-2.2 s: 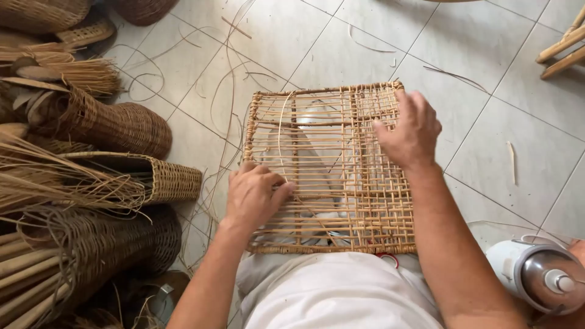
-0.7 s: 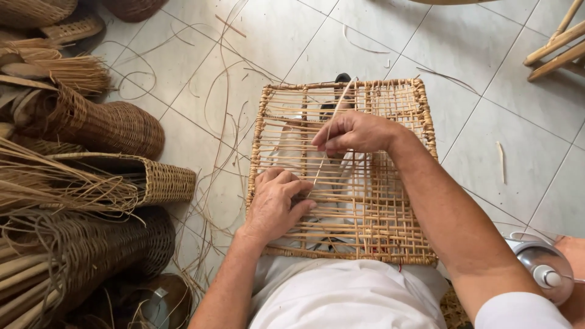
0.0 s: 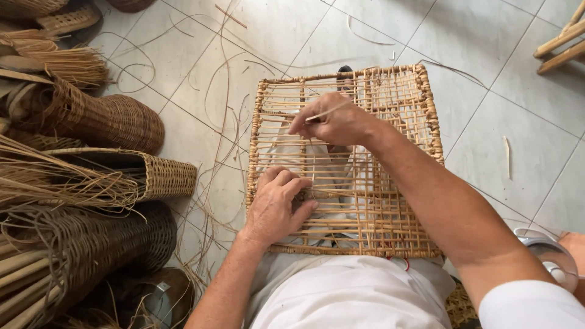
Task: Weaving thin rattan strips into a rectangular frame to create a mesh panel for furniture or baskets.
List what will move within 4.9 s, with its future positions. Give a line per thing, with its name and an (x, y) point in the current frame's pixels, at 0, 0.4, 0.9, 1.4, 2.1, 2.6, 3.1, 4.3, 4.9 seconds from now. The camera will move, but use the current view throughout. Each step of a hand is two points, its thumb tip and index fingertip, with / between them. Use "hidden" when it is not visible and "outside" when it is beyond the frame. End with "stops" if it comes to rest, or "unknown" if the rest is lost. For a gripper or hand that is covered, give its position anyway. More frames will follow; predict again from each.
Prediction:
thin rattan strip: (312, 123) (315, 127) (308, 137) (307, 138) (317, 132) (317, 132) (323, 130) (313, 134) (310, 127)
left hand: (316, 206)/(311, 184) (306, 197)/(309, 190) (309, 198)/(311, 199) (314, 207)/(314, 201) (304, 188)/(305, 183) (303, 190)/(298, 188) (306, 195)/(311, 192) (312, 177)/(311, 179) (316, 132)/(306, 127)
right hand: (305, 129)/(292, 135) (312, 126)/(304, 123) (309, 152)/(306, 150) (302, 152)/(313, 154) (312, 136)/(322, 144) (312, 136)/(320, 141) (314, 131)/(323, 140) (325, 214)/(322, 200) (326, 217)/(318, 201)

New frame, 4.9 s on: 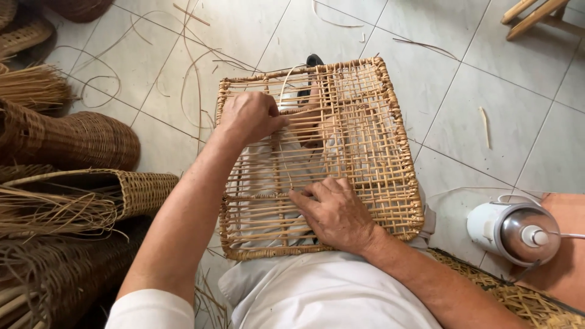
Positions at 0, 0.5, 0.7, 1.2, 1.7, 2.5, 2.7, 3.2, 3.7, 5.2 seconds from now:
rectangular woven rattan panel: (316, 158) (316, 158) (315, 159) (313, 157) (308, 153) (305, 159) (300, 161) (284, 148) (298, 161) (298, 150)
thin rattan strip: (278, 119) (266, 101) (260, 96) (267, 90) (270, 126) (264, 129) (264, 129) (264, 129) (264, 129) (276, 172)
left hand: (284, 124)/(275, 119) (268, 100)/(265, 95) (260, 98)/(258, 96) (266, 94)/(265, 92) (269, 130)/(269, 123) (253, 127)/(237, 104) (213, 146)/(180, 131) (240, 236)/(220, 198) (252, 271)/(265, 240) (266, 172)/(264, 173)
right hand: (300, 209)/(291, 194) (302, 211)/(289, 193) (301, 210)/(292, 189) (303, 209)/(289, 187) (307, 217)/(298, 201) (373, 172)/(400, 126) (370, 172)/(394, 123) (341, 88)/(347, 52) (328, 109)/(330, 81) (336, 172)/(332, 170)

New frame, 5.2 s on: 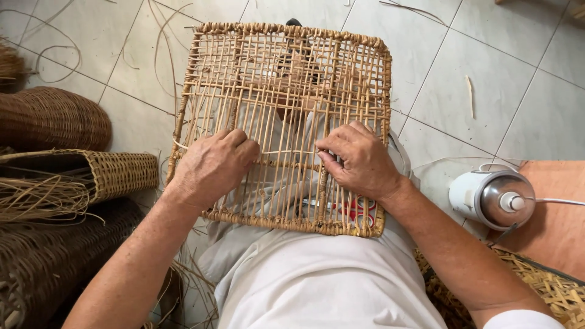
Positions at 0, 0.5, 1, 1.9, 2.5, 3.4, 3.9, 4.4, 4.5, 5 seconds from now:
rectangular woven rattan panel: (284, 128) (285, 129) (280, 128) (273, 130) stops
thin rattan strip: (261, 153) (261, 150) (263, 145) (255, 127) (256, 129) (254, 128) stops
left hand: (250, 152)/(247, 154) (254, 152)/(245, 158) (256, 149)/(239, 158) (250, 123)/(236, 136) stops
right hand: (325, 152)/(321, 149) (324, 152)/(320, 146) (336, 153)/(323, 144) (335, 140)/(328, 122) (306, 138)/(306, 135) (352, 121)/(351, 94) (318, 116)/(329, 87) (305, 132)/(327, 88) (304, 131)/(326, 88) (333, 120)/(343, 85)

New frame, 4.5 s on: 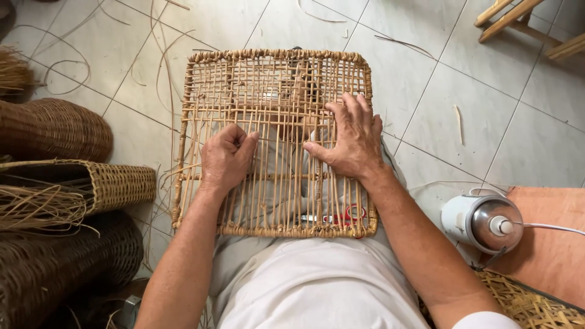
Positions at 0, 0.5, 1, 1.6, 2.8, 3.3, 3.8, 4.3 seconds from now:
rectangular woven rattan panel: (277, 143) (277, 143) (273, 145) (281, 138) (263, 168) (255, 158) (248, 159) (248, 157)
thin rattan strip: (259, 139) (259, 139) (255, 137) (231, 137) hidden hidden (253, 182) (255, 181)
left hand: (253, 135)/(243, 148) (254, 136)/(242, 148) (248, 132)/(238, 147) (208, 239)/(198, 259) (164, 149)/(166, 137) (171, 155)/(156, 127) (260, 220)/(256, 211) (260, 217)/(255, 214)
right hand: (308, 144)/(328, 105) (335, 134)/(344, 103) (318, 134)/(337, 103) (367, 59)/(366, 56) (327, 135)/(339, 101) (313, 127)/(319, 90) (285, 207)/(281, 202) (284, 206)/(277, 205)

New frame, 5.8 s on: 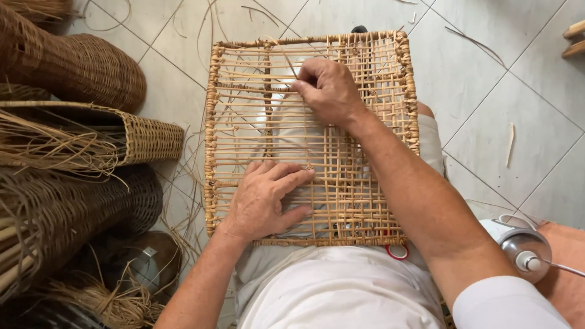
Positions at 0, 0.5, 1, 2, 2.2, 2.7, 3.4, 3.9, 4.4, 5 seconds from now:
rectangular woven rattan panel: (313, 138) (315, 134) (318, 133) (316, 137) (316, 137) (313, 142) (319, 137) (322, 134) (323, 139) (335, 137)
thin rattan strip: (296, 79) (322, 76) (344, 65) (369, 57) (372, 56) (372, 57) (386, 46) (380, 41) (411, 103) (411, 103)
left hand: (308, 211)/(312, 175) (313, 206)/(308, 169) (325, 205)/(317, 169) (319, 191)/(315, 152) (321, 191)/(319, 153) (319, 196)/(321, 137) (330, 169)/(324, 115) (331, 167)/(324, 122) (300, 152)/(293, 115) (276, 189)/(230, 141)
right hand: (296, 83)/(305, 92) (305, 81)/(313, 86) (324, 59)/(332, 71) (333, 56)/(341, 63) (332, 57)/(340, 64) (336, 60)/(340, 65) (338, 54)/(341, 62) (334, 51)/(338, 59) (402, 104)/(435, 64) (415, 139)/(437, 93)

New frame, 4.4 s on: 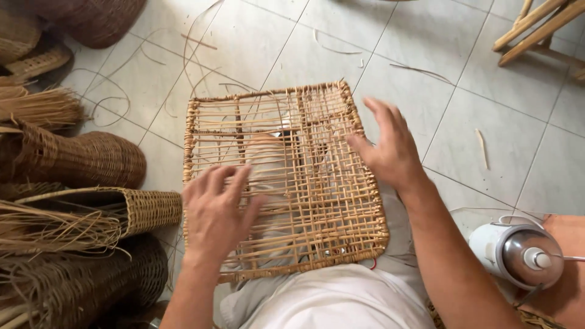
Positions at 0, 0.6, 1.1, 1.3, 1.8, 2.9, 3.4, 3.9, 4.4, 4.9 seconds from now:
rectangular woven rattan panel: (281, 181) (292, 177) (285, 181) stops
thin rattan strip: (287, 169) (287, 169) (287, 169) (287, 169) (265, 115) (312, 109) (334, 71) (371, 116) (388, 128) (356, 114)
left hand: (265, 196)/(251, 164) (245, 236)/(198, 199) (237, 207)/(205, 170) (242, 147)/(252, 124) (257, 110)/(258, 110) (302, 102)/(306, 89) (172, 60)/(168, 65) (276, 98)/(293, 91) (142, 47)/(149, 58) (323, 105)/(329, 98)
right hand: (345, 137)/(365, 98) (366, 165)/(377, 120) (351, 180)/(367, 134) (344, 179)/(359, 133) (308, 137)/(295, 119) (340, 116)/(328, 119) (524, 79)/(531, 61) (422, 128)/(420, 126) (522, 128)/(527, 128) (390, 120)/(379, 111)

